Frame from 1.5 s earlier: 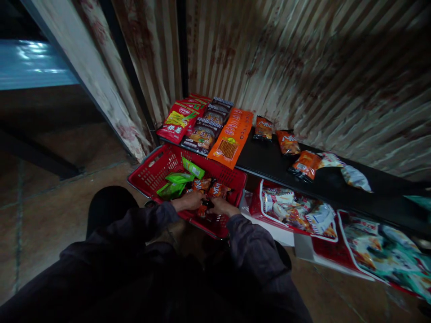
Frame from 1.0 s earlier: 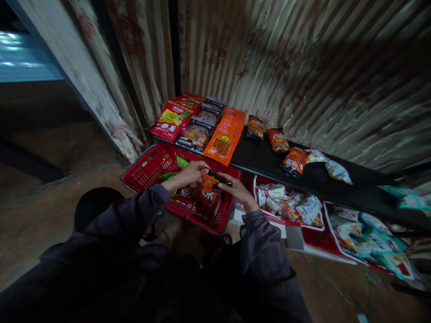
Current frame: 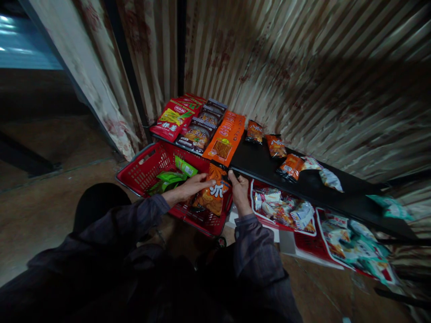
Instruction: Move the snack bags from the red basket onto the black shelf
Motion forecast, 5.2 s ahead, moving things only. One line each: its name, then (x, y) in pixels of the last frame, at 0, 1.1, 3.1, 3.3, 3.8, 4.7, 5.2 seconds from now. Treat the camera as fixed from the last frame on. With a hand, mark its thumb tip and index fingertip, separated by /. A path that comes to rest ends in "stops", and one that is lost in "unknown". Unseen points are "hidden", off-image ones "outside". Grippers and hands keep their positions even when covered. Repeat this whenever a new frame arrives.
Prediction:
orange and black snack bag: (213, 190) (203, 166) (203, 169) (206, 167) (212, 164) stops
left hand: (219, 183)/(218, 182) (203, 153)/(200, 158) unknown
right hand: (230, 171)/(229, 181) (210, 186)/(209, 182) (212, 189)/(213, 186) (214, 188)/(217, 184) (220, 184)/(221, 181) (231, 185)/(221, 175) (235, 176)/(233, 176)

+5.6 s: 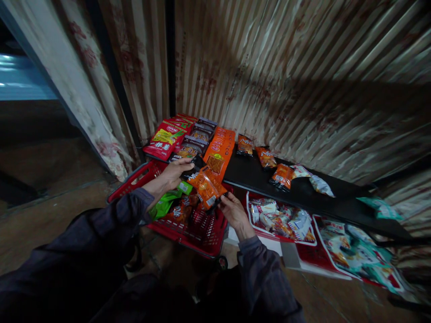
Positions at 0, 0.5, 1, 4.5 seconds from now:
left hand: (197, 166)/(193, 161) (200, 165)/(192, 168) (198, 159)/(196, 164) (203, 156)/(200, 161)
right hand: (221, 196)/(224, 193) (225, 195)/(228, 191) (230, 191)/(233, 188) (228, 192)/(225, 193)

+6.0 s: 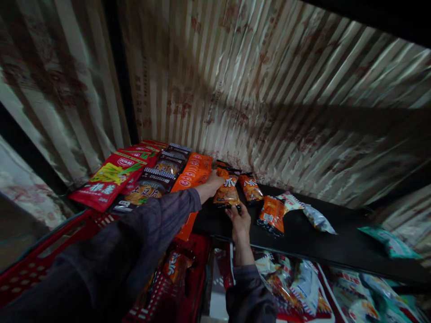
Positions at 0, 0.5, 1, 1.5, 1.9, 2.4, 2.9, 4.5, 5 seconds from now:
orange and black snack bag: (175, 268) (175, 268) (175, 268) (175, 268) (175, 268) (175, 268) (175, 268) hidden (182, 281)
left hand: (226, 181)/(225, 172) (223, 182)/(222, 173) (221, 183)/(219, 176) (224, 184)/(219, 176) (223, 184)/(217, 176) (223, 184)/(217, 175) (225, 184)/(218, 177) (152, 235)/(155, 234) (158, 292)/(158, 294)

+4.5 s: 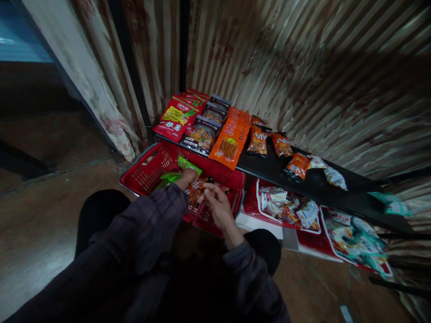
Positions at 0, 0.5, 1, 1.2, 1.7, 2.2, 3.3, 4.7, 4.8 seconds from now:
orange and black snack bag: hidden (213, 197) (207, 184) (205, 181) (205, 189) (214, 184) (226, 180) (210, 150) (210, 150)
left hand: (204, 164)/(204, 165) (209, 196)/(209, 197) (195, 174)/(196, 175) (199, 166)/(198, 170) (205, 168)/(205, 173) (218, 168)/(217, 166) (222, 156)/(218, 156) (207, 144)/(205, 145) (206, 144)/(204, 145)
right hand: (203, 190)/(202, 187) (219, 198)/(217, 185) (213, 195)/(216, 179) (213, 194)/(214, 175) (218, 180)/(215, 172) (228, 168)/(227, 169) (241, 162)/(239, 167) (224, 163)/(225, 166) (223, 164)/(226, 165)

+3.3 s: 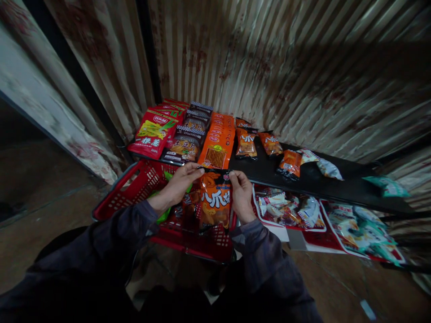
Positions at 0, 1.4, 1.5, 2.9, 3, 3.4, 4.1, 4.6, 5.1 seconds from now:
orange and black snack bag: (215, 199) (194, 166) (195, 166) (193, 170) (193, 170) (195, 171) (195, 172) stops
left hand: (207, 171)/(204, 170) (190, 159)/(188, 160) (189, 158)/(187, 160) (187, 159)/(185, 161) (187, 158)/(185, 161) (189, 159)/(185, 162) (189, 163)/(184, 164) (179, 154)/(178, 157) (176, 153)/(173, 158)
right hand: (230, 173)/(229, 178) (211, 178)/(214, 179) (211, 179)/(215, 179) (210, 191)/(207, 179) (209, 192)/(206, 179) (210, 191)/(211, 180) (202, 194)/(207, 186) (205, 194)/(208, 182) (206, 193)/(209, 181)

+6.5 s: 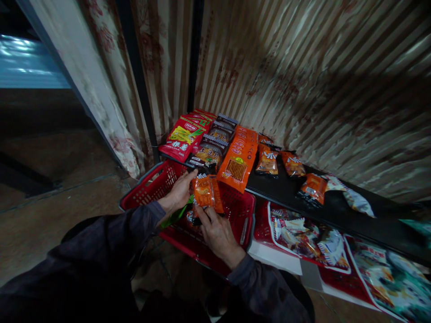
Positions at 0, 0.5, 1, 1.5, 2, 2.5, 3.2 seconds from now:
orange and black snack bag: (207, 190) (204, 201) (221, 215) (221, 189) (214, 178) (216, 178) (218, 181)
left hand: (200, 171)/(196, 172) (207, 180)/(204, 177) (223, 195)/(223, 190) (223, 183)/(222, 180) (213, 168)/(209, 167) (214, 168)/(211, 166) (220, 180)/(214, 164)
right hand: (206, 223)/(194, 208) (210, 213)/(206, 205) (240, 190)/(237, 192) (244, 189)/(241, 183) (225, 196)/(227, 196) (225, 195)/(229, 196) (232, 199)/(228, 185)

